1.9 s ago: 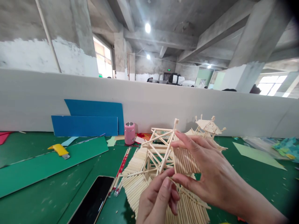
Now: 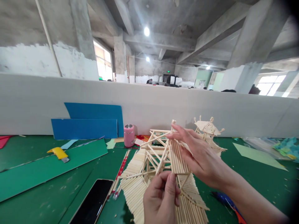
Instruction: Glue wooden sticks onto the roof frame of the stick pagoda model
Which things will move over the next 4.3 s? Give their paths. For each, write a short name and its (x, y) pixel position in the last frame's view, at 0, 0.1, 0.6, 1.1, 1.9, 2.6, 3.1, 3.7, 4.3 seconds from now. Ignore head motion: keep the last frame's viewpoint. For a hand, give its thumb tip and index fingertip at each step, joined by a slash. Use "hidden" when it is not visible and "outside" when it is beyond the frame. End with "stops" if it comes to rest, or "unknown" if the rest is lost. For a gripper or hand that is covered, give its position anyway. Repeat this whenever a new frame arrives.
left hand: (176, 173)/(177, 176) (176, 173)/(178, 176) (176, 172)/(178, 180) (169, 178)/(174, 177) (176, 175)/(175, 179) stops
right hand: (184, 148)/(172, 125) (183, 146)/(170, 124) (184, 148)/(170, 124) (187, 153)/(173, 128) (183, 155)/(171, 132) (184, 156)/(172, 134) (189, 151)/(179, 129) (185, 155)/(173, 132) (188, 153)/(177, 129)

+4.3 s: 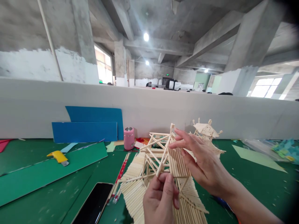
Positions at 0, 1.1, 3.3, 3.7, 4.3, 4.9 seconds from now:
short wooden stick: (170, 161) (170, 161) hidden hidden (168, 169) (168, 163)
right hand: (186, 154)/(175, 131) (172, 148)/(173, 124) unknown

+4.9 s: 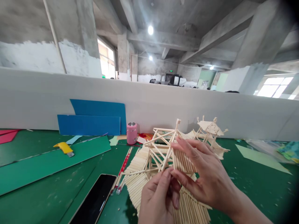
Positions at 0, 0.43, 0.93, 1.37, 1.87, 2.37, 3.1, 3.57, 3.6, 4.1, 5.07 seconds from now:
short wooden stick: (174, 158) (174, 157) (174, 158) (174, 160) (176, 160) (176, 159) (176, 159) (168, 160) (168, 160) (168, 164) (177, 188)
left hand: (173, 170)/(178, 172) (173, 166)/(176, 177) (173, 166)/(175, 179) (173, 166)/(176, 179) (175, 167)/(179, 176) (140, 190)/(138, 189) (162, 155)/(166, 154) (166, 152)/(174, 152) (167, 152)/(174, 152) (171, 154)/(177, 153) (164, 152)/(171, 149)
right hand: (178, 170)/(177, 138) (180, 169)/(178, 139) (179, 170)/(177, 142) (185, 172)/(177, 143) (185, 169)/(179, 143) (230, 197)/(236, 177) (184, 206)/(178, 192) (177, 190)/(173, 176) (178, 191)/(174, 175) (187, 180)/(184, 177) (182, 201)/(179, 197)

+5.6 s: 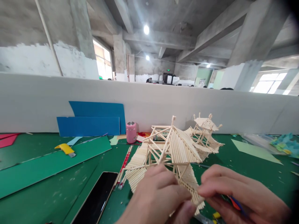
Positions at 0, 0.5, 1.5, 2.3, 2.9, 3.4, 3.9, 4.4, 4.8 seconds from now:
short wooden stick: (175, 177) (177, 172) (171, 155) stops
left hand: (195, 204)/(199, 207) (182, 166)/(184, 184) (168, 173)/(172, 166) (170, 158)/(172, 164) (170, 158)/(170, 166) (171, 158)/(168, 168) (170, 155)/(167, 171) (170, 155)/(167, 172) (170, 155)/(168, 169)
right hand: (206, 196)/(197, 200) (185, 194)/(181, 162) (175, 162)/(170, 137) (174, 159)/(167, 138) (173, 159)/(166, 138) (174, 161)/(166, 140) (185, 163)/(172, 145) (185, 163)/(172, 140) (184, 165)/(170, 142)

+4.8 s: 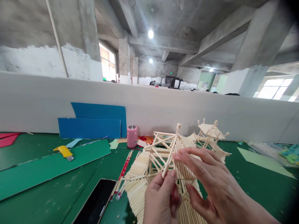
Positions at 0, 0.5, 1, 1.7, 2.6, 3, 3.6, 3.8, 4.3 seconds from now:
left hand: (176, 169)/(173, 185) (177, 171)/(173, 180) stops

